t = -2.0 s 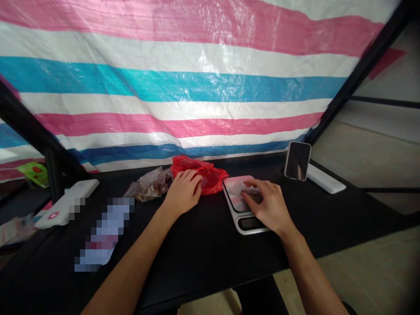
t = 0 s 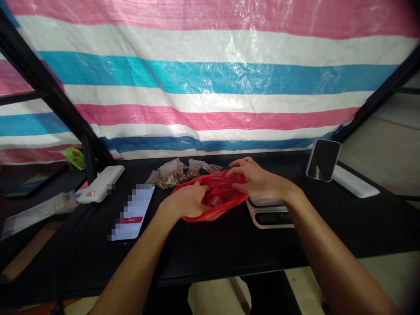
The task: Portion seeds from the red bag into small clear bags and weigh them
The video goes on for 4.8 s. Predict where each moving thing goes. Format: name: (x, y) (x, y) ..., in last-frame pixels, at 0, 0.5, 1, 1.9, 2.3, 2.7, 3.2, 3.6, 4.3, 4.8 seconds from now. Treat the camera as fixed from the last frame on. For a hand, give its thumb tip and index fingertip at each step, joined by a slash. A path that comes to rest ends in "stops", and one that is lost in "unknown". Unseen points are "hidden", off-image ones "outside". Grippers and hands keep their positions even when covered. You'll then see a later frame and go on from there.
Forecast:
red plastic bag: (213, 196) (207, 199) (213, 203) (213, 202) (208, 203) (212, 202) (212, 201) (212, 201) (213, 203) (207, 204)
small clear plastic cup: (216, 202) (218, 202) (241, 162) (233, 171) (233, 171) (233, 171) hidden hidden hidden hidden
small clear seed bag: (196, 167) (196, 167) (196, 167) (196, 167) (196, 167) (196, 167) (195, 167) (210, 172) (211, 173) (211, 168)
left hand: (214, 208)/(212, 196) (206, 199)/(211, 200) (211, 200)/(214, 204) (220, 198)/(227, 191) (208, 207)/(223, 205) (202, 202)/(211, 201) (197, 172)/(192, 169) (208, 176)/(216, 169) (208, 216)/(208, 215) (216, 166)/(210, 171)
right hand: (236, 184)/(226, 181) (221, 212)/(212, 209) (238, 167)/(235, 159) (234, 168)/(226, 163) (225, 193)/(217, 191) (224, 198)/(216, 192) (220, 169)/(215, 171) (217, 166)/(215, 165) (217, 168)/(213, 167) (213, 167)/(213, 162)

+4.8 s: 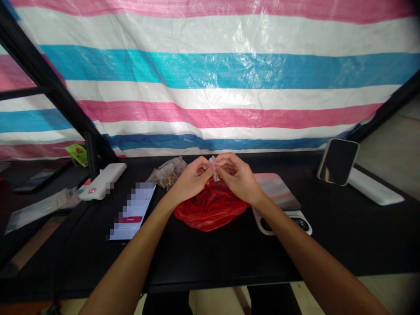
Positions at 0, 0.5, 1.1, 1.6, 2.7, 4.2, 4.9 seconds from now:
small clear seed bag: (213, 169) (211, 179) (211, 169) (210, 171) (218, 171) (211, 180) (211, 180)
left hand: (219, 167)/(212, 171) (216, 168)/(214, 172) (213, 173)/(211, 176) (213, 168)/(213, 174) (212, 176)/(205, 180) (215, 200)/(214, 176) (218, 199)/(219, 187)
right hand: (215, 168)/(216, 163) (212, 175)/(212, 167) (216, 177)/(207, 170) (215, 174)/(208, 165) (222, 171)/(220, 159) (212, 176)/(213, 160) (212, 179)/(210, 173)

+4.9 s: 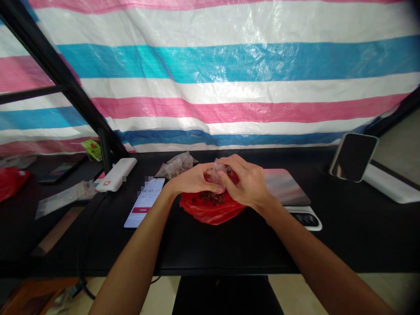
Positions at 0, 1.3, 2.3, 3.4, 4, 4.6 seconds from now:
red plastic bag: (212, 203) (220, 199) stops
small clear seed bag: (219, 173) hidden hidden (256, 162) stops
small clear seed bag: hidden (223, 164) (228, 166) (229, 158) (250, 157) (249, 156)
left hand: (226, 192)/(227, 180) (207, 177)/(214, 173) (222, 174)/(219, 168) (225, 170)/(225, 163) (205, 166)/(207, 165) (209, 169)/(213, 167)
right hand: (220, 172)/(218, 166) (233, 166)/(227, 160) (240, 171)/(226, 150) (243, 155)/(234, 150) (258, 156)/(247, 152) (247, 159)/(236, 156)

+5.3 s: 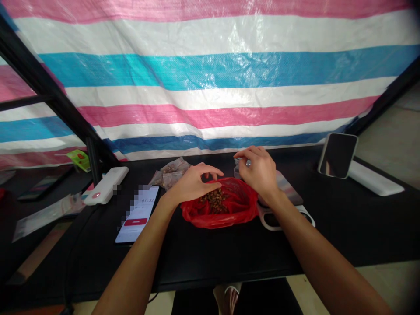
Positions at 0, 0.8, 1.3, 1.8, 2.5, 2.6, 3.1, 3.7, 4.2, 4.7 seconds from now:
red plastic bag: (220, 203) (218, 201) (217, 203) (214, 197) (217, 205) (217, 205) (217, 205) (217, 205) (224, 205) (220, 194)
small clear seed bag: hidden hidden hidden hidden hidden hidden (188, 164) (211, 173) (226, 152) (223, 155)
left hand: (219, 182)/(222, 177) (196, 188)/(210, 171) (209, 182)/(213, 183) (198, 180)/(209, 180) (188, 167)/(183, 160) (187, 168)/(184, 163) (185, 155)/(188, 156) (211, 168)/(210, 162) (222, 221)/(230, 187) (214, 166)/(208, 172)
right hand: (245, 159)/(235, 159) (223, 180)/(212, 172) (222, 179)/(214, 176) (232, 184)/(217, 182) (241, 156)/(235, 152) (238, 159)/(232, 155) (228, 168)/(220, 166) (217, 174)/(216, 175) (233, 155)/(231, 154) (230, 156)/(227, 154)

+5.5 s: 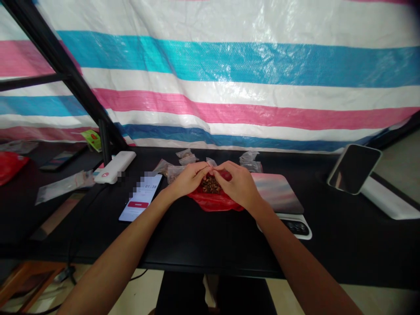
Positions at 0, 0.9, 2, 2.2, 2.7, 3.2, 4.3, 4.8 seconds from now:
small clear seed bag: (211, 165) (211, 165) (216, 166) (217, 164) (223, 170) (219, 169) (270, 147) (273, 167)
left hand: (211, 167)/(207, 179) (210, 171)/(210, 175) (215, 169)/(212, 176) (209, 172)/(207, 176) (210, 184)/(211, 182) (222, 182)/(216, 159) (191, 159)/(186, 153) (192, 161)/(192, 152)
right hand: (215, 171)/(213, 172) (214, 174)/(213, 175) (218, 171)/(217, 171) (223, 166)/(223, 165) (222, 165)/(226, 149) (219, 170)/(222, 149) (277, 148)/(283, 138) (283, 164)/(282, 153)

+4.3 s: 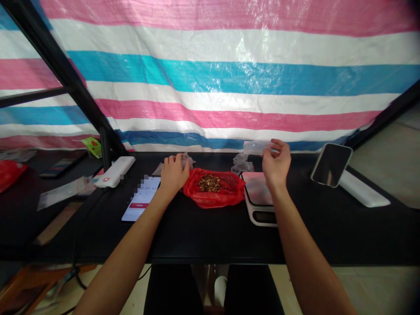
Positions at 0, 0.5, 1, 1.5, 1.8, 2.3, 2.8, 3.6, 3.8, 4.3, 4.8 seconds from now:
small clear seed bag: (257, 148) (262, 166) (264, 165) (264, 165) (264, 165) (264, 165) (264, 165) (264, 165) (264, 165) (264, 165) hidden
small clear seed bag: (187, 161) (192, 160) (202, 155) (211, 164) (214, 167) (216, 166) (217, 160) (221, 165) (222, 165) (225, 160) (250, 160)
left hand: (189, 162)/(184, 157) (190, 164)/(189, 155) (196, 160)/(195, 149) (204, 166)/(211, 158) (211, 168)/(212, 168) (217, 172)/(216, 173) (209, 169)/(209, 172) (223, 184)/(216, 162) (222, 182)/(216, 161) (207, 165)/(203, 153) (191, 165)/(185, 170)
right hand: (265, 149)/(269, 140) (271, 164)/(271, 153) (222, 173)/(215, 170) (215, 166)/(215, 170) (213, 167)/(215, 172) (215, 168)/(216, 173) (222, 161)/(221, 161) (221, 169)/(221, 153) (220, 170)/(222, 152) (234, 155)/(234, 154) (263, 164)/(264, 160)

